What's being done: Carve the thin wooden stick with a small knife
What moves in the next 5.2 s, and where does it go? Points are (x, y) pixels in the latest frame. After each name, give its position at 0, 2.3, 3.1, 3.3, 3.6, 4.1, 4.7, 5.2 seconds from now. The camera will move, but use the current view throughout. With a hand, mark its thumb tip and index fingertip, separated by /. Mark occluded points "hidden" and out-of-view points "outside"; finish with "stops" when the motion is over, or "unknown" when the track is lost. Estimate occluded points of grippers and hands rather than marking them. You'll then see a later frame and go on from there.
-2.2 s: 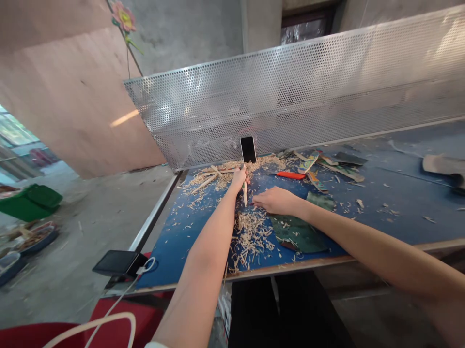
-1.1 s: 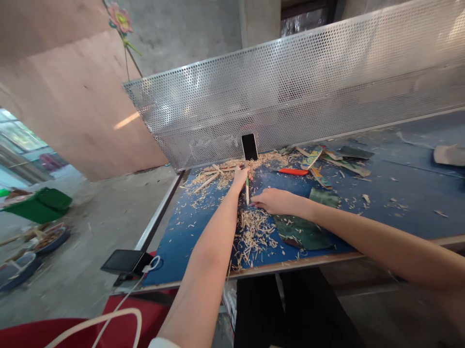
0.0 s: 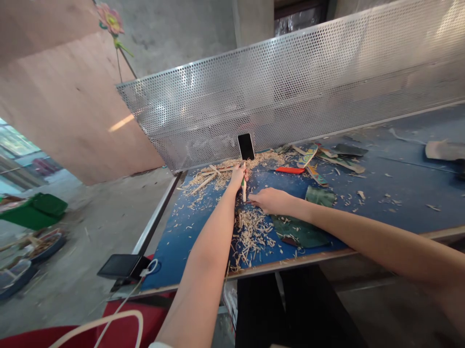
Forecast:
small carving knife: (249, 200) (249, 198) (248, 192) (248, 189) (249, 189) (249, 189) (250, 194) (250, 198)
right hand: (254, 203)/(252, 202) (250, 199)/(251, 200) (250, 193)/(251, 194) (249, 189)/(250, 189) (249, 190)/(250, 191) (249, 190)/(251, 194) (250, 195)/(251, 197) (251, 200)/(251, 200)

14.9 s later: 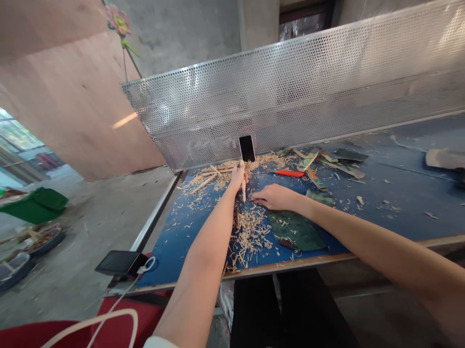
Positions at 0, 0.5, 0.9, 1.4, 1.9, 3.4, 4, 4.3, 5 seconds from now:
small carving knife: (254, 200) (254, 201) (251, 200) (250, 201) (251, 196) (251, 201) (251, 197) (250, 197) (250, 189)
right hand: (256, 201)/(254, 203) (256, 201)/(255, 204) (254, 201)/(254, 204) (254, 203)/(251, 206) (255, 197)/(250, 196) (253, 202)/(252, 205) (252, 199)/(251, 199) (252, 200)/(253, 203) (252, 192)/(251, 193)

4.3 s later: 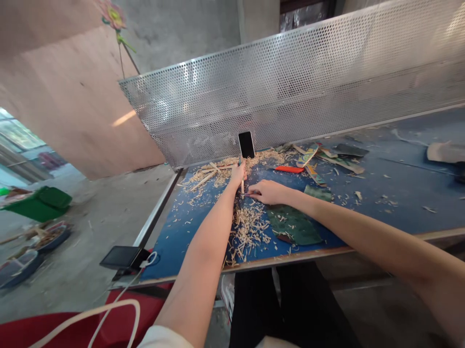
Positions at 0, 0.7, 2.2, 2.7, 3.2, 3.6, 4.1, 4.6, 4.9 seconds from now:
small carving knife: (248, 193) (249, 185) (253, 182) (254, 182) (255, 198) (254, 181) (254, 196) (253, 181) (252, 180)
right hand: (250, 196)/(251, 199) (250, 188)/(250, 189) (253, 186)/(255, 190) (253, 182)/(254, 183) (255, 195)/(256, 199) (254, 183)/(255, 185) (254, 194)/(256, 198) (252, 181)/(252, 183) (252, 183)/(253, 187)

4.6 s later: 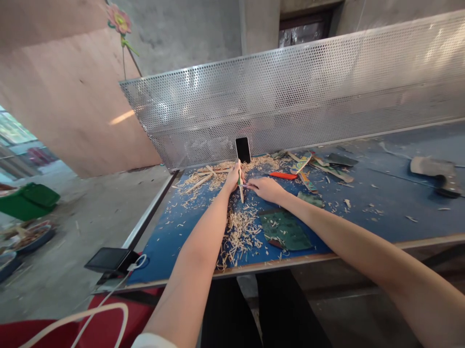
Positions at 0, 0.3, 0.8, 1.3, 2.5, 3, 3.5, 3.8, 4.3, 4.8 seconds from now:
small carving knife: (248, 186) (247, 185) (251, 203) (247, 185) (247, 187) (245, 187) (245, 186) (245, 186) (249, 203) (245, 191)
right hand: (247, 186)/(247, 188) (247, 188)/(247, 192) (252, 203)/(253, 207) (250, 186)/(246, 185) (248, 189)/(245, 191) (247, 189)/(245, 191) (246, 187)/(244, 188) (247, 187)/(244, 189) (250, 201)/(248, 206) (246, 192)/(245, 194)

